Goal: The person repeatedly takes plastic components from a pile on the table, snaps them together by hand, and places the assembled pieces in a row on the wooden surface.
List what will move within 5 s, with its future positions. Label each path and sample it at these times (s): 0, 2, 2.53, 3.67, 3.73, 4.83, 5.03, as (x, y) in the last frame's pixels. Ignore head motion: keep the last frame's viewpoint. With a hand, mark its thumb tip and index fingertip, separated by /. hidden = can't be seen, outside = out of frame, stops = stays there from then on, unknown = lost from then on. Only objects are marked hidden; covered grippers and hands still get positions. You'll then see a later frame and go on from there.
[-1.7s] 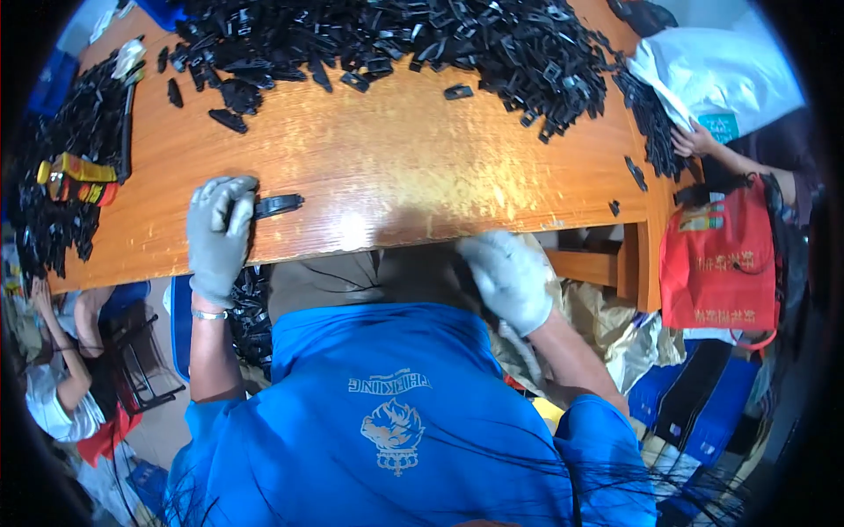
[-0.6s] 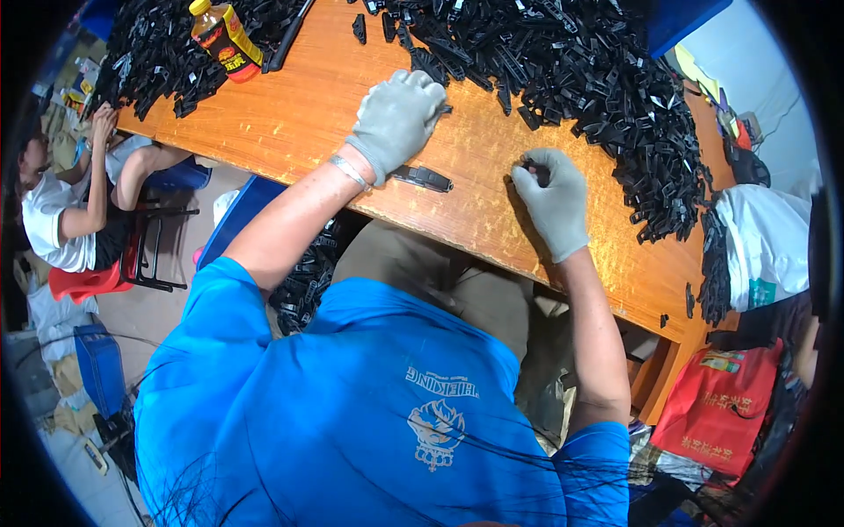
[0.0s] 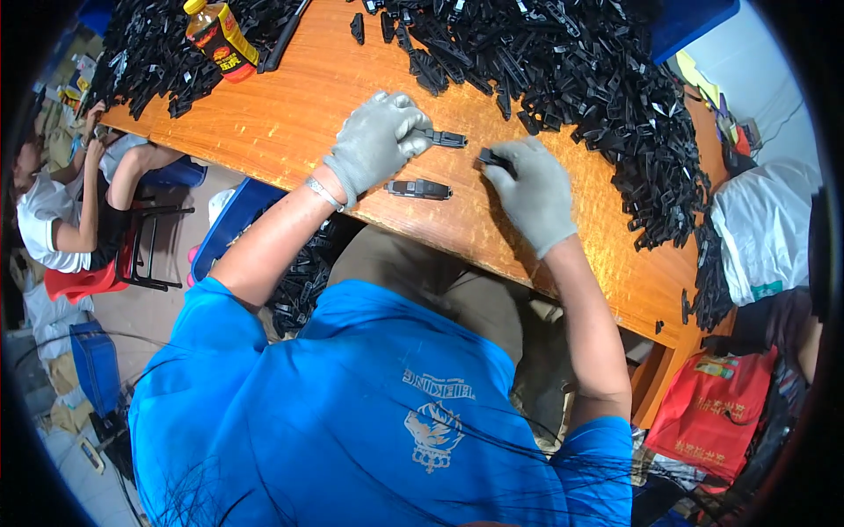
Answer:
black plastic clip: (443, 138) (440, 170) stops
black plastic clip: hidden (438, 76) (444, 132) (450, 155) stops
black plastic clip: hidden hidden (413, 81) (417, 82) (419, 83) (456, 122) (457, 120)
left hand: (423, 143)/(422, 130) (428, 85)/(430, 71) (431, 135)/(437, 118) (412, 88)/(412, 65) (412, 88)/(413, 68) (439, 121)/(458, 111) (441, 121)/(456, 112)
right hand: (491, 171)/(495, 157) (522, 130)/(519, 121) (508, 152)/(511, 142) (535, 108)/(528, 97) (535, 107)/(527, 95) (550, 206)/(553, 193) (610, 270)/(617, 258)

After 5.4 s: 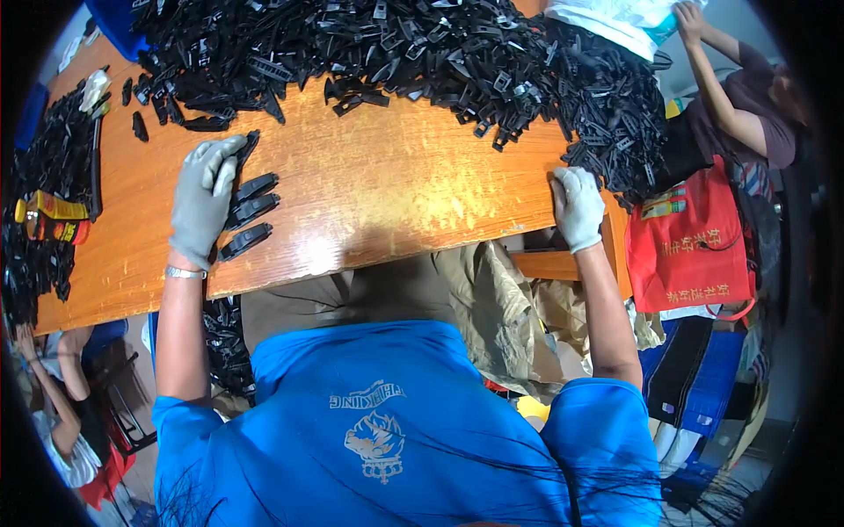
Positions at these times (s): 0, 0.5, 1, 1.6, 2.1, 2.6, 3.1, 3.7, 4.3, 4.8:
black plastic clip: (247, 146) (246, 150) (246, 148) (237, 164) (238, 167) (251, 180) stops
small black plastic insert: hidden hidden hidden (363, 169) (268, 149) hidden hidden hidden hidden hidden
black plastic clip: hidden hidden hidden hidden hidden hidden (289, 111) (265, 97) (263, 142) (268, 143)
small black plastic insert: hidden hidden hidden hidden hidden hidden (348, 108) (356, 133) (325, 135) (306, 131)
left hand: (232, 164)/(239, 144) (228, 167)/(235, 147) (231, 164)/(238, 144) (236, 162)/(240, 144) (240, 170)/(233, 164) (246, 177)/(249, 167) (275, 111)/(284, 96) (274, 100)/(266, 65) (252, 155)/(244, 142) (256, 154)/(248, 144)
right hand: (553, 184)/(554, 172) (567, 150)/(567, 141) (559, 139)/(562, 125) (371, 177)/(364, 167) (270, 160)/(267, 151) (287, 162)/(283, 151) (353, 117)/(343, 105) (348, 144)/(348, 135) (331, 149)/(321, 132) (317, 141)/(309, 131)

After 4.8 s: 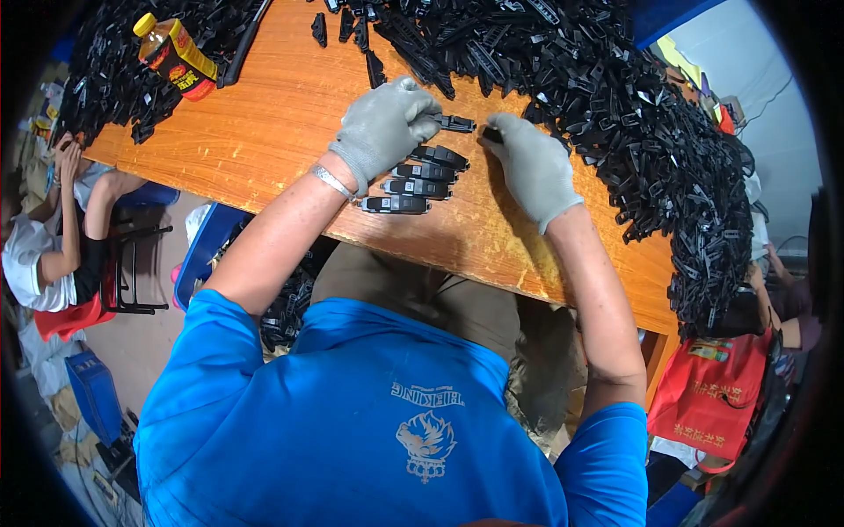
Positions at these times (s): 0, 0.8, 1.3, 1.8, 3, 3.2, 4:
black plastic clip: (394, 204) (394, 204) (394, 204) (394, 204) (433, 191) (426, 191) hidden
black plastic clip: (415, 187) (415, 187) (415, 187) (415, 187) (445, 178) (436, 182) hidden
black plastic clip: (425, 171) (425, 171) (425, 171) (425, 171) (455, 167) (445, 171) hidden
black plastic clip: (439, 157) (439, 157) (439, 157) (439, 157) (467, 160) (457, 167) hidden
black plastic clip: (452, 124) (448, 125) (444, 112) (456, 126) (464, 148) hidden hidden
small black plastic insert: (492, 134) hidden hidden (477, 114) hidden hidden hidden
left hand: (437, 126)/(433, 112) (434, 124)/(435, 102) (433, 123)/(425, 118) (442, 120)/(437, 105) (439, 201)/(457, 131) (435, 197)/(448, 140) (246, 194)/(246, 173)
right hand: (497, 149)/(493, 136) (467, 119)/(466, 102) (450, 108)/(450, 83) (479, 125)/(481, 108) (464, 162)/(459, 147) (453, 171)/(451, 155) (437, 198)/(429, 183)

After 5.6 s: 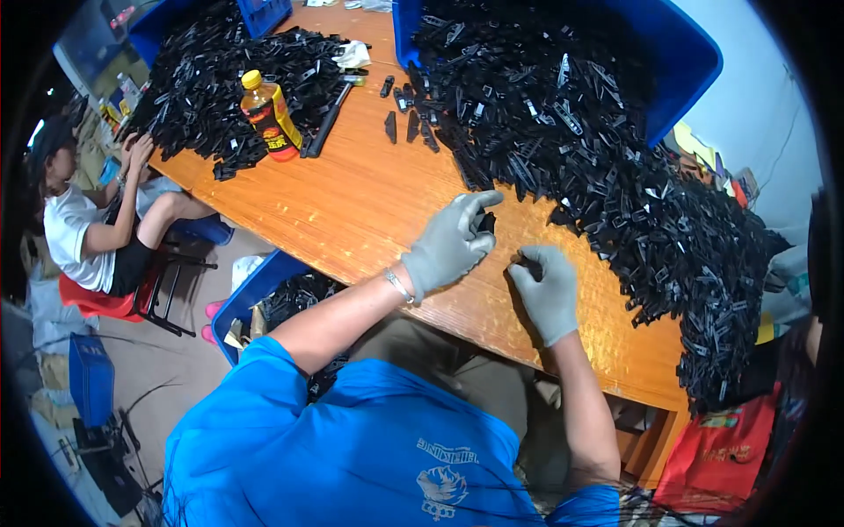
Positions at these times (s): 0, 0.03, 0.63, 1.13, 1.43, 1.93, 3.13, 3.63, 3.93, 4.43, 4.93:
black plastic clip: (485, 224) (485, 224) (476, 241) (475, 238) (464, 274) stops
small black plastic insert: (522, 262) (519, 262) (503, 244) hidden hidden hidden hidden hidden hidden hidden hidden
black plastic clip: hidden hidden hidden hidden hidden (481, 187) (492, 226) (500, 242) (492, 242) (493, 240) (483, 257)
small black plastic insert: hidden hidden hidden hidden hidden (547, 223) hidden hidden (523, 231) (513, 242) hidden
left hand: (487, 236)/(494, 209) (490, 236)/(496, 207) (462, 244)/(460, 234) (464, 245)/(460, 238) (458, 222)/(469, 203) (474, 189)/(472, 174) (481, 224)/(490, 205) (501, 241)/(506, 224) (488, 234)/(483, 209) (485, 239)/(481, 225) (474, 225)/(478, 215)
right hand: (515, 268)/(521, 256) (513, 270)/(520, 259) (501, 252)/(504, 241) (476, 249)/(479, 242) (536, 236)/(537, 231) (551, 225)/(553, 217) (490, 231)/(498, 228) (508, 240)/(500, 238) (522, 239)/(526, 223) (508, 251)/(513, 242) (511, 252)/(518, 239)

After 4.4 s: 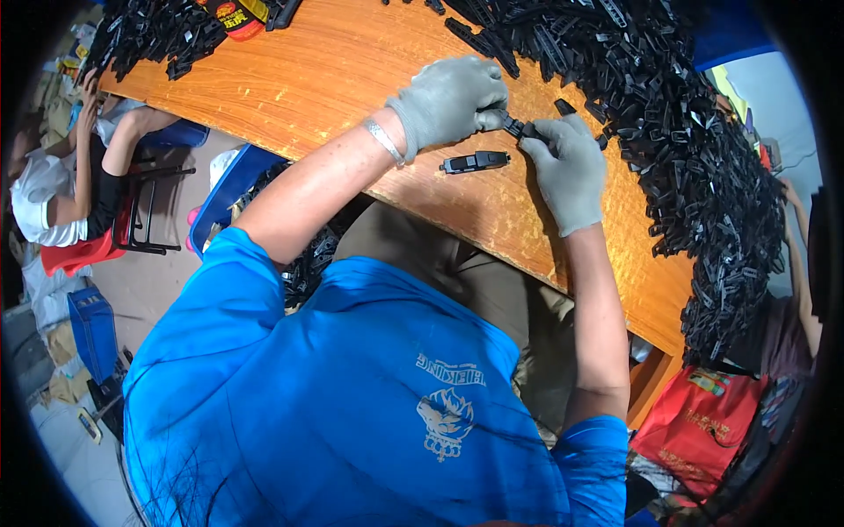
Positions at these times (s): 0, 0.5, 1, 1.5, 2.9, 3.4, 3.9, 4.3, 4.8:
black plastic clip: (512, 126) (499, 147) stops
black plastic clip: hidden hidden (478, 63) (496, 103) (499, 100) (500, 105) (490, 104) (501, 109) (498, 113)
small black plastic insert: hidden hidden (553, 112) (573, 148) (530, 116) (525, 112) hidden hidden hidden
left hand: (499, 124)/(494, 106) (487, 106)/(492, 94) (464, 75)/(454, 69) (483, 91)/(501, 88) (517, 112)/(519, 100) (482, 106)/(482, 93) (484, 108)/(483, 99) (485, 111)/(482, 97) (492, 114)/(491, 102)
right hand: (526, 141)/(532, 132) (530, 144)/(540, 129) (556, 120)/(555, 110) (583, 141)/(573, 123) (518, 124)/(525, 106) (525, 121)/(527, 106) (500, 112)/(508, 103) (519, 118)/(526, 109) (509, 125)/(516, 115)

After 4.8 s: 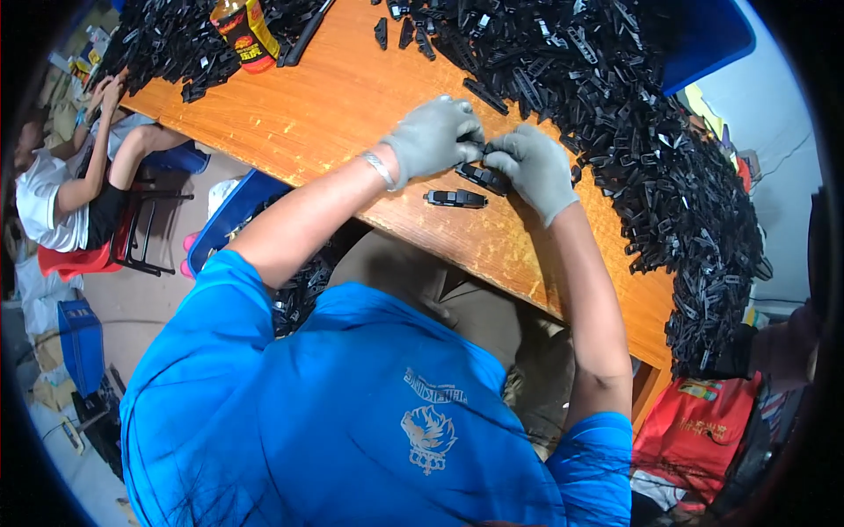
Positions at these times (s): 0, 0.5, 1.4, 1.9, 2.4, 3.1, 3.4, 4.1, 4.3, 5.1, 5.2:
black plastic clip: (480, 148) (486, 167) (486, 167) (486, 167) hidden hidden hidden hidden hidden hidden hidden
black plastic clip: hidden (496, 110) (494, 138) (498, 145) (492, 185) hidden hidden hidden hidden hidden hidden
black plastic clip: hidden hidden (440, 79) (440, 79) (440, 79) (442, 85) (445, 95) (437, 141) (424, 147) hidden hidden
small black plastic insert: hidden hidden hidden hidden (568, 169) (511, 167) (505, 185) (450, 143) (443, 152) hidden hidden
left hand: (475, 149)/(474, 139) (499, 116)/(486, 106) (480, 142)/(479, 131) (486, 146)/(487, 137) (483, 199)/(501, 172) (441, 96)/(438, 74) (438, 104)/(433, 101) (427, 146)/(426, 137) (415, 154)/(411, 144) (526, 106)/(538, 72) (519, 108)/(527, 80)
right hand: (490, 159)/(497, 149) (536, 156)/(525, 145) (514, 149)/(520, 137) (511, 154)/(512, 142) (578, 180)/(587, 171) (499, 171)/(505, 153) (503, 190)/(509, 181) (447, 154)/(450, 145) (443, 159)/(446, 150) (472, 172)/(473, 167) (480, 172)/(479, 166)

